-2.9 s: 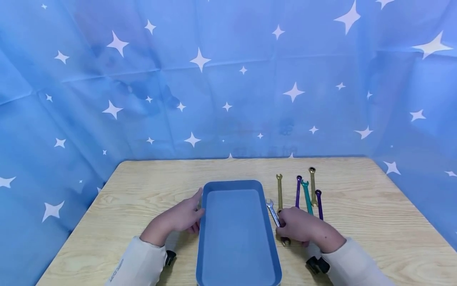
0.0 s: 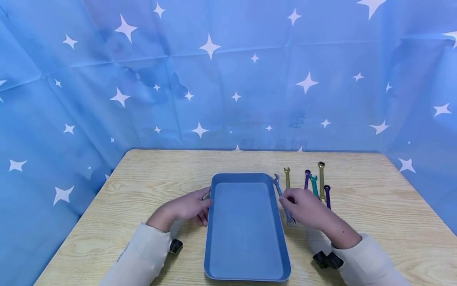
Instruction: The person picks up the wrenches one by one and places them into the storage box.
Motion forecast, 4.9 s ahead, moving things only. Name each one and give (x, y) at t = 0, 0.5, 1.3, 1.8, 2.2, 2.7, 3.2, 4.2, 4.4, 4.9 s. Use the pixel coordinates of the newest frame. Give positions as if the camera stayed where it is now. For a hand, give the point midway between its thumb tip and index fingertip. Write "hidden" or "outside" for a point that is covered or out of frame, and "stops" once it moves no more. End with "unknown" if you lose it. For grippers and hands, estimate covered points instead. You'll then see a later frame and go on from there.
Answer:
silver open-end wrench: (283, 200) (270, 203) (257, 211) (239, 213) (233, 217) (231, 221) (227, 221) (222, 225) stops
right hand: (291, 205) (276, 209) (259, 212) (242, 216) (237, 222) (235, 226) (230, 226) (229, 232) (229, 230) (236, 216)

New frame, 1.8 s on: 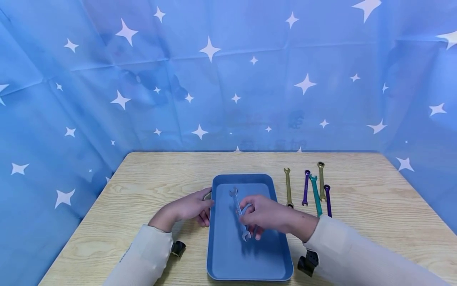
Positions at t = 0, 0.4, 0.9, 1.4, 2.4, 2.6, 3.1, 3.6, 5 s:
silver open-end wrench: (240, 214) (234, 217) (232, 222) (228, 222) (223, 225) stops
right hand: (244, 216) (238, 222) (237, 226) (232, 226) (231, 232) (231, 230) (237, 216) (257, 207) (314, 182)

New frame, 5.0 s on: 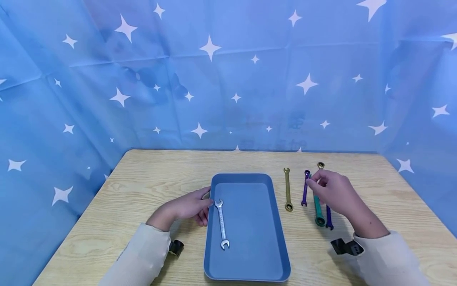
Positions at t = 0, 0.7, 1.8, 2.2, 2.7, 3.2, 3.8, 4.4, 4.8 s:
long purple ratchet wrench: (328, 208) (328, 208) (328, 208) (328, 209) (330, 209) (332, 207) (322, 193) (310, 185) (301, 188)
right hand: (314, 183) (327, 196) (335, 208) (335, 208) (334, 207) (337, 204) (329, 191) (317, 184) (307, 187)

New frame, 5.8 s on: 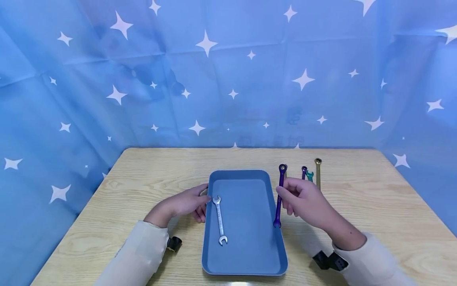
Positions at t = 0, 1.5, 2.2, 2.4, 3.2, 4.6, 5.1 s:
long purple ratchet wrench: (280, 196) (248, 207) (239, 210) (238, 212) (234, 218) (228, 218) (228, 218)
right hand: (286, 195) (254, 206) (243, 211) (242, 215) (238, 220) (232, 218) (233, 215)

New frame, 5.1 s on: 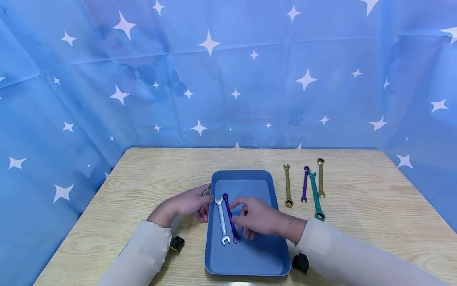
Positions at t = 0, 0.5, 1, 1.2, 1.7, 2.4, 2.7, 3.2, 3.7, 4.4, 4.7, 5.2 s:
right hand: (236, 215) (258, 192) (281, 179) (287, 180) (294, 186) (295, 189) (293, 189) (294, 190) (295, 189) (296, 188) (295, 188) (292, 186)

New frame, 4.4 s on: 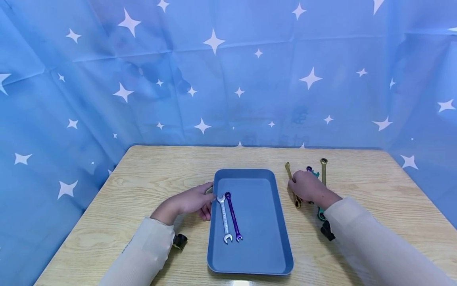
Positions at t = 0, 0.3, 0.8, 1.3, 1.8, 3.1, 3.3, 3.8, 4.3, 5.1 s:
gold ratchet wrench: (293, 185) (290, 186) (286, 185) (275, 194) (261, 205) (242, 221) stops
right hand: (299, 187) (298, 188) (295, 186) (282, 195) (268, 204) (253, 225) (252, 227) (251, 228) stops

